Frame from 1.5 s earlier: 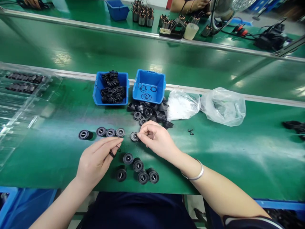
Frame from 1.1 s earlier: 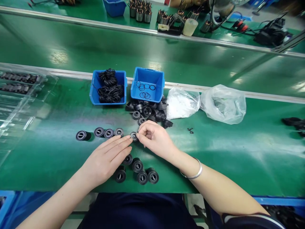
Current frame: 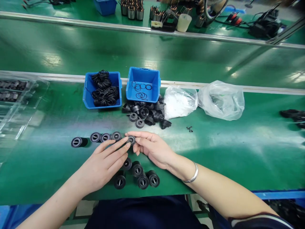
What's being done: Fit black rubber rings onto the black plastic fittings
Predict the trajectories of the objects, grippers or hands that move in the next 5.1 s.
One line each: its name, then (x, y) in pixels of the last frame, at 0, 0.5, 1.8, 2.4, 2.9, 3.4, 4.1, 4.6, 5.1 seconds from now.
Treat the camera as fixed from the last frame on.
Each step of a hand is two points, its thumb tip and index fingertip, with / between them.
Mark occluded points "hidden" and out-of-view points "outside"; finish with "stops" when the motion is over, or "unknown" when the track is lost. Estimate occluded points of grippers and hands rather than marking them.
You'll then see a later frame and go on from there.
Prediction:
black plastic fitting: (131, 140) (131, 140) (129, 139) (128, 138) (127, 138) (123, 137) stops
black plastic fitting: (120, 181) (120, 181) (120, 181) (120, 181) (120, 181) (120, 181) (120, 181) (90, 184) (91, 181)
black plastic fitting: (127, 164) (127, 164) (127, 164) (127, 164) (127, 164) (128, 169) (139, 160) (146, 154) (146, 154)
bunch of black rubber rings: hidden hidden hidden hidden hidden (88, 174) (88, 183) (73, 192) (75, 196)
left hand: (121, 161)/(129, 156) (123, 161)/(132, 156) (121, 159)/(130, 156) (122, 161)/(130, 156) (122, 159)/(130, 153) (94, 164)/(100, 160) (96, 175)/(102, 169) (79, 182)/(88, 173) (82, 185)/(90, 177)
right hand: (135, 138)/(127, 134) (131, 136)/(124, 136) (131, 133)/(128, 133) (130, 135)/(128, 134) (131, 134)/(127, 132) (127, 206)/(116, 176) (136, 169)/(133, 150) (95, 193)/(89, 173) (82, 189)/(88, 187)

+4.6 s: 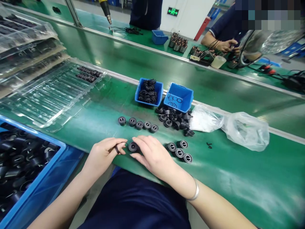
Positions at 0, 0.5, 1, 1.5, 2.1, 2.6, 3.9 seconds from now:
black plastic fitting: (133, 147) (132, 146) (132, 146) (132, 146) (133, 146) (133, 146) (139, 146)
bunch of black rubber rings: (117, 149) (119, 152) (114, 157) hidden hidden hidden hidden
black rubber ring: (126, 144) (129, 145) (134, 145) (133, 145) (133, 147) (133, 146) (139, 146)
left hand: (122, 145)/(128, 142) (125, 147)/(131, 144) (118, 150)/(124, 147) (118, 160)/(126, 156) (122, 163)/(131, 157) (123, 162)/(131, 157) (131, 166)/(139, 163)
right hand: (132, 156)/(131, 141) (131, 146)/(132, 148) (136, 145)/(138, 148) (136, 145)/(138, 149) (130, 143)/(130, 143) (132, 140)/(130, 142) (143, 135)/(133, 142)

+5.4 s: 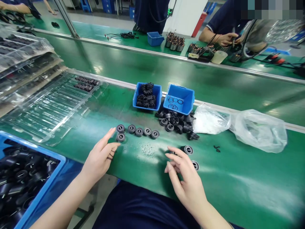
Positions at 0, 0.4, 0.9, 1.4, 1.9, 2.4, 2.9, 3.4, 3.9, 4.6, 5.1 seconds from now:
bunch of black rubber rings: (110, 156) (111, 151) (114, 148) hidden hidden hidden (110, 145) (109, 147) (134, 157) (114, 145) (121, 170)
left hand: (110, 149)/(120, 146) (112, 144)/(120, 143) (112, 141)/(124, 138) (113, 141)/(124, 137) (114, 140)/(125, 137) (113, 140)/(125, 136) (110, 139)/(120, 137) (113, 139)/(118, 138) (137, 152)/(144, 153) (118, 138)/(122, 137) (133, 164)/(133, 167)
right hand: (171, 168)/(166, 158) (169, 165)/(166, 154) (133, 144)/(126, 131) (134, 141)/(125, 130) (131, 138)/(126, 127) (130, 139)/(123, 129) (155, 139)/(155, 123) (170, 157)/(169, 147) (149, 142)/(145, 128) (152, 139)/(151, 128) (173, 161)/(173, 153)

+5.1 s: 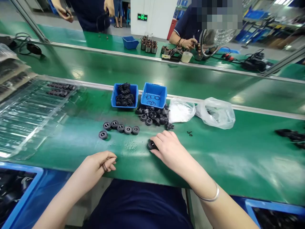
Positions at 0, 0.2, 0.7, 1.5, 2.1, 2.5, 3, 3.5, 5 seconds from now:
black plastic fitting: (152, 145) (141, 150) (129, 160) (131, 161) (130, 160) (132, 159) (133, 159) (132, 159) (113, 136)
bunch of black rubber rings: (104, 167) (110, 162) (111, 164) hidden hidden hidden hidden hidden (99, 156)
black rubber ring: hidden (121, 154) (125, 151) (130, 160) (130, 160) (132, 159) (133, 159) (132, 158) hidden
left hand: (115, 159)/(117, 163) (119, 154)/(122, 154) (120, 154)/(125, 151) (118, 183)/(129, 177) (118, 179)/(130, 175) (118, 178)/(131, 175) (125, 181)/(134, 176) (123, 181)/(134, 176) (104, 143)/(110, 140)
right hand: (153, 150)/(153, 143) (140, 156)/(141, 146) (128, 153)/(131, 156) (132, 159)/(136, 163) (125, 157)/(128, 156) (134, 157)/(128, 154) (133, 154)/(127, 155) (132, 152)/(130, 154) (163, 154)/(160, 145)

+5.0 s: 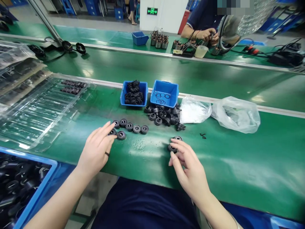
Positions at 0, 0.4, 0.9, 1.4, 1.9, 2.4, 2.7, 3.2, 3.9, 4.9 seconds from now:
black plastic fitting: (173, 148) (174, 147) (175, 148) (163, 148) (157, 148) (150, 148) (150, 148) (150, 147) (150, 149) (148, 149)
bunch of black rubber rings: (107, 154) (114, 137) (107, 138) (114, 169) (128, 160) (127, 160) (132, 170) hidden hidden hidden
black rubber ring: hidden hidden hidden hidden (137, 154) (151, 147) (151, 148) (150, 148) (150, 149) (148, 149)
left hand: (112, 141)/(118, 139) (121, 127)/(124, 130) (111, 125)/(116, 127) (120, 164)/(122, 171) (136, 153)/(138, 154) (135, 152)/(140, 149) (136, 159)/(143, 156) (139, 165)/(148, 163) (137, 166)/(146, 164) (139, 168)/(148, 166)
right hand: (174, 157)/(170, 147) (173, 155)/(170, 146) (175, 153)/(172, 143) (164, 153)/(158, 143) (141, 160)/(140, 153) (153, 146)/(156, 151) (152, 146)/(155, 151) (150, 145)/(151, 144) (151, 144)/(145, 143) (153, 147)/(145, 143)

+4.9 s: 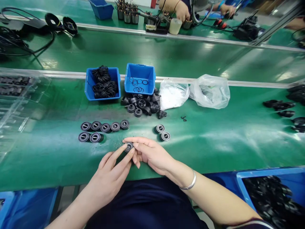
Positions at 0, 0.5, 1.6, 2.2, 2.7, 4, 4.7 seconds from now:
black plastic fitting: (129, 147) (128, 148) (119, 144) (106, 135) (104, 135) stops
black plastic fitting: (165, 136) (165, 136) (165, 136) (165, 136) (158, 142) (139, 147) (139, 147)
left hand: (122, 170)/(133, 163) (121, 171)/(133, 161) (118, 170)/(127, 158) (97, 159)/(112, 148) (103, 162)/(117, 152) (123, 161)/(131, 155) (126, 168)/(137, 161)
right hand: (133, 144)/(124, 142) (126, 137)/(121, 143) (129, 144)/(124, 137) (172, 138)/(170, 130) (158, 145)/(158, 137) (142, 144)/(147, 150) (141, 141)/(147, 148)

